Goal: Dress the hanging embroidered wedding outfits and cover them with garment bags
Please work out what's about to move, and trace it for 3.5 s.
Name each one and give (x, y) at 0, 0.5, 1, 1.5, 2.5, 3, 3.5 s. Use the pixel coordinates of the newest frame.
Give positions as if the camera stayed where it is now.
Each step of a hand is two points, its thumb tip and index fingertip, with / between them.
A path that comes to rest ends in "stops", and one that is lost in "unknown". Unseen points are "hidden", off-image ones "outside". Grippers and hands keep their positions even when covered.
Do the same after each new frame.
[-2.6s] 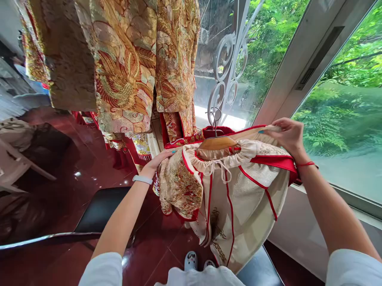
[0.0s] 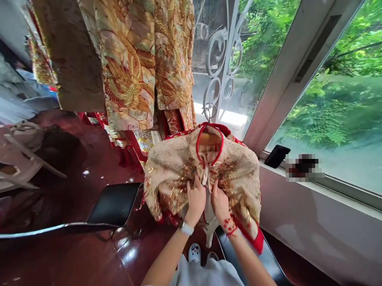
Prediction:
short gold-embroidered jacket with red trim: (203, 173) (197, 160) (206, 175) (205, 168) (208, 165) (210, 164) (209, 168)
left hand: (198, 185)/(197, 174) (177, 194)/(169, 192) (201, 226)/(205, 215) (207, 203)/(208, 197) unknown
right hand: (217, 191)/(214, 178) (235, 192)/(242, 184) (221, 214)/(218, 211) (213, 201)/(214, 199) unknown

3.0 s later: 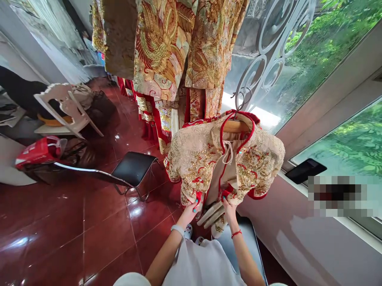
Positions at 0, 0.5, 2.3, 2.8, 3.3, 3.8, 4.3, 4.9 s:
left hand: (198, 202)/(193, 204) (205, 205)/(204, 205) (205, 208)/(202, 211) (204, 207)/(201, 212) (204, 209)/(199, 214) (206, 209)/(200, 216) (204, 207)/(198, 213) (203, 207)/(199, 212)

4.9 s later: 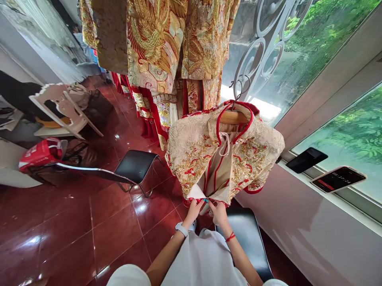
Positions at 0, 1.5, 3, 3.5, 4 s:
left hand: (206, 199)/(202, 204) (204, 196)/(200, 202) (189, 175)/(191, 177) (183, 175)/(183, 175) (197, 179)/(195, 176)
right hand: (209, 200)/(207, 202) (206, 189)/(208, 198) (246, 168)/(243, 176) (236, 183)/(238, 185) (221, 178)/(223, 170)

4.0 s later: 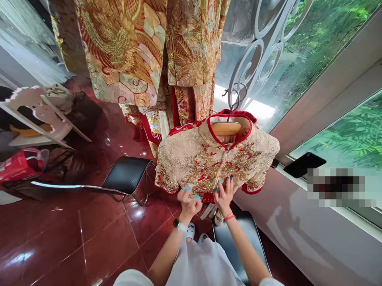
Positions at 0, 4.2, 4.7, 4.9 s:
left hand: (192, 192)/(190, 189) (184, 181)/(184, 181) unknown
right hand: (219, 188)/(220, 180) (231, 183)/(228, 186) (234, 197)/(232, 193) (205, 200)/(204, 190)

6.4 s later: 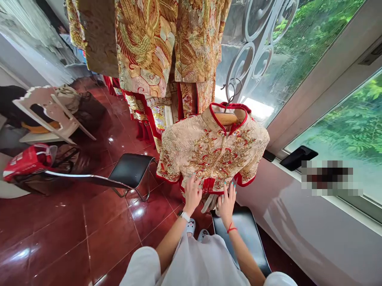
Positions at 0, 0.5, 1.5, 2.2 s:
short gold-embroidered jacket with red trim: (213, 151) (211, 151) (216, 160) (235, 154)
left hand: (198, 187)/(201, 178) (192, 201)/(194, 191) (218, 137)/(223, 138) (182, 125)/(181, 118)
right hand: (222, 197)/(224, 183) (215, 207)/(207, 199) (226, 143)/(223, 147) (230, 197)/(231, 197)

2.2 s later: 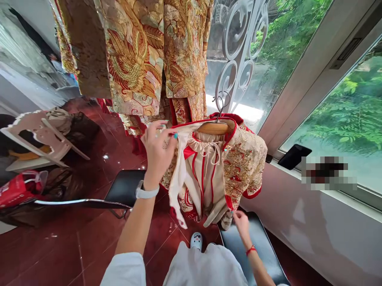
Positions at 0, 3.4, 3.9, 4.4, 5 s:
short gold-embroidered jacket with red trim: (233, 163) (286, 259) stops
cream drawstring skirt with red piping: (204, 179) (213, 173) stops
left hand: (178, 140)/(176, 133) (213, 175)/(217, 178) (207, 224)/(211, 219) (217, 157)/(218, 153) (203, 171)/(208, 174)
right hand: (234, 205)/(235, 205) (231, 170)/(229, 160) (222, 167)/(221, 169) unknown

